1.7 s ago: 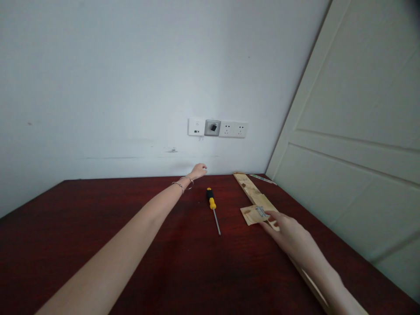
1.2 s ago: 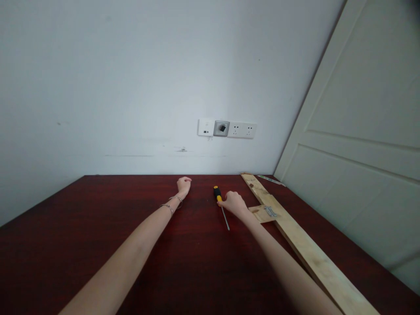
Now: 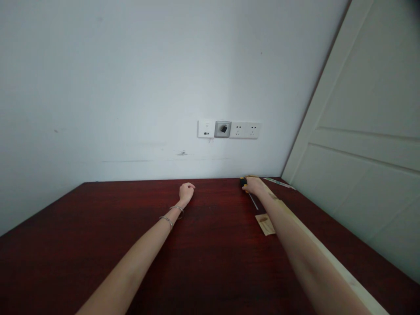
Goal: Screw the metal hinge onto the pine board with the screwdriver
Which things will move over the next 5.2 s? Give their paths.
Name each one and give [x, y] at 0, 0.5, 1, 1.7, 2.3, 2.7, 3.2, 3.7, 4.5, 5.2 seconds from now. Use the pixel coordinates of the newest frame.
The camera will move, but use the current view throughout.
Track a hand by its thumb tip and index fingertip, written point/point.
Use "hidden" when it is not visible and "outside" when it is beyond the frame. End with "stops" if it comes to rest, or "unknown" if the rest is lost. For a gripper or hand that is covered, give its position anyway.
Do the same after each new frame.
pine board with hinged wooden block: [308, 234] [308, 234] [308, 234] [308, 234] [308, 234] [308, 234] [308, 234] [308, 234] [308, 234] [309, 243]
yellow and black screwdriver: [239, 193] [247, 189] stops
left hand: [190, 188]/[195, 188] [190, 189]/[195, 188] [190, 189]/[195, 188] [187, 189]/[192, 188] [153, 206]/[157, 201] [157, 208]/[159, 202] [157, 209]/[158, 203] [157, 209]/[158, 203] [214, 198]/[215, 189] [275, 235]/[265, 208]

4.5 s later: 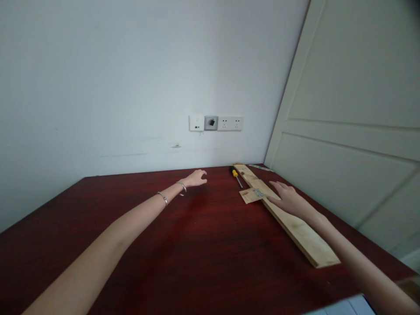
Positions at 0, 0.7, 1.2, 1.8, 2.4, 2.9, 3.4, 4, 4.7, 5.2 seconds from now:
pine board with hinged wooden block: [273, 202] [274, 202] [274, 203] [266, 193] [236, 198] [213, 211] stops
left hand: [206, 181]/[206, 175] [253, 203]/[247, 186] [251, 203]/[249, 187] [240, 193]/[239, 177] [209, 202]/[212, 182] [182, 213]/[188, 191] [182, 214]/[189, 195] [183, 215]/[189, 196] [180, 186]/[178, 180] [175, 187]/[172, 181]
right hand: [266, 195]/[267, 183] [284, 222]/[292, 206] [285, 222]/[292, 206] [276, 213]/[285, 196] [244, 222]/[256, 204] [216, 239]/[230, 219] [213, 240]/[227, 220] [212, 240]/[226, 222] [239, 168]/[243, 165] [232, 172]/[235, 170]

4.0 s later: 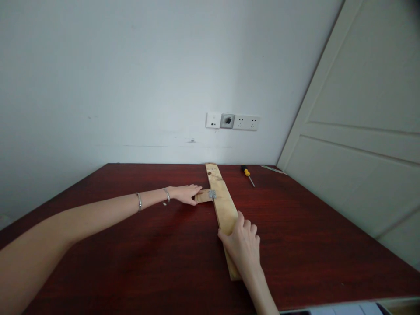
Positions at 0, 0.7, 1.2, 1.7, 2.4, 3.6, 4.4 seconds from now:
yellow and black screwdriver: [247, 173] [247, 173] [247, 174] [244, 165] [237, 149] [219, 164] [218, 165]
left hand: [197, 204]/[202, 188] [194, 178]/[192, 173] [189, 179]/[185, 173] [188, 179]/[185, 174] [192, 185]/[194, 176] [207, 207]/[209, 191] [207, 206]/[209, 193]
right hand: [225, 229]/[239, 214] [253, 166]/[257, 164] [244, 170]/[247, 169] unknown

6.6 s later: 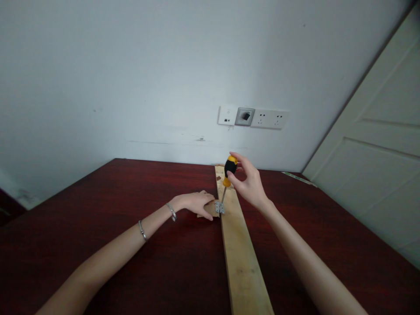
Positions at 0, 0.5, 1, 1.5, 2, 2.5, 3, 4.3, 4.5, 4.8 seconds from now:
yellow and black screwdriver: [228, 179] [229, 179] [229, 179] [229, 178] [229, 178] [228, 178] [229, 178] [242, 174] stops
left hand: [212, 222]/[215, 205] [212, 222]/[215, 204] [213, 222]/[215, 205] [212, 222]/[215, 205] [213, 222]/[215, 205] [213, 222]/[216, 205] [212, 221]/[216, 205] [217, 212]/[219, 200] [221, 203]/[222, 200] [221, 204]/[220, 206]
right hand: [229, 173]/[229, 154] [230, 171]/[229, 155] [230, 173]/[229, 154] [229, 172]/[230, 152] [229, 173]/[229, 153] [228, 172]/[229, 153] [227, 172]/[232, 152] [242, 164]/[247, 145] stops

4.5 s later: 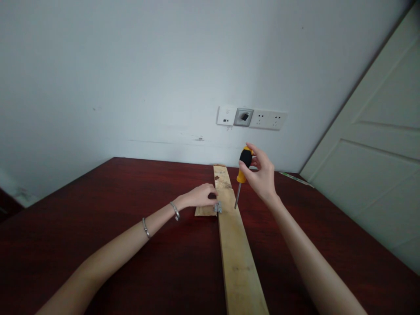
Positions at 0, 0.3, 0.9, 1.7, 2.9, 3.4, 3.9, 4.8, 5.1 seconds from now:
yellow and black screwdriver: [242, 174] [241, 174] [241, 174] [241, 175] [237, 178] [237, 178] [235, 177] [228, 181] [227, 182]
small silver screw: [219, 206] [219, 203] [220, 203] [219, 203] [153, 201] stops
left hand: [218, 202]/[220, 200] [218, 204]/[218, 206] [219, 202]/[220, 205] [220, 203]/[219, 207] [155, 198]/[155, 199] [158, 201]/[156, 201] [173, 196]/[174, 189] [211, 222]/[215, 202] [211, 221]/[215, 203]
right hand: [242, 163]/[246, 144] [242, 163]/[245, 145] [241, 164]/[244, 145] [242, 164]/[244, 145] [235, 167]/[238, 148] [235, 168]/[238, 148] [234, 168]/[238, 149] [227, 174]/[229, 156] [226, 175]/[228, 157]

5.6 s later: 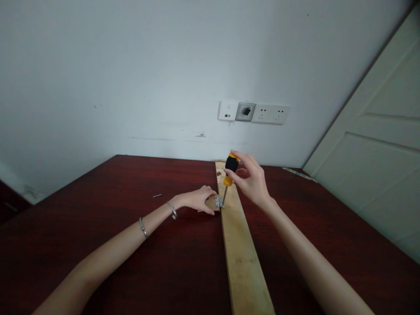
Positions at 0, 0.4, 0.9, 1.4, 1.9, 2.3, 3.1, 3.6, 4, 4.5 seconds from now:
yellow and black screwdriver: [228, 178] [229, 177] [229, 179] [230, 180] [229, 179] [229, 179] [230, 178] [245, 169] stops
left hand: [214, 216]/[218, 199] [213, 216]/[218, 199] [213, 216]/[218, 199] [214, 216]/[218, 198] [213, 216]/[218, 198] [213, 216]/[218, 198] [214, 216]/[218, 199] [220, 212]/[223, 197] [224, 207]/[221, 206] [225, 208]/[222, 208]
right hand: [228, 171]/[229, 152] [231, 171]/[230, 149] [228, 172]/[227, 152] [228, 171]/[227, 156] [230, 170]/[228, 152] [229, 170]/[228, 153] [230, 169]/[230, 151] [248, 158]/[253, 138] stops

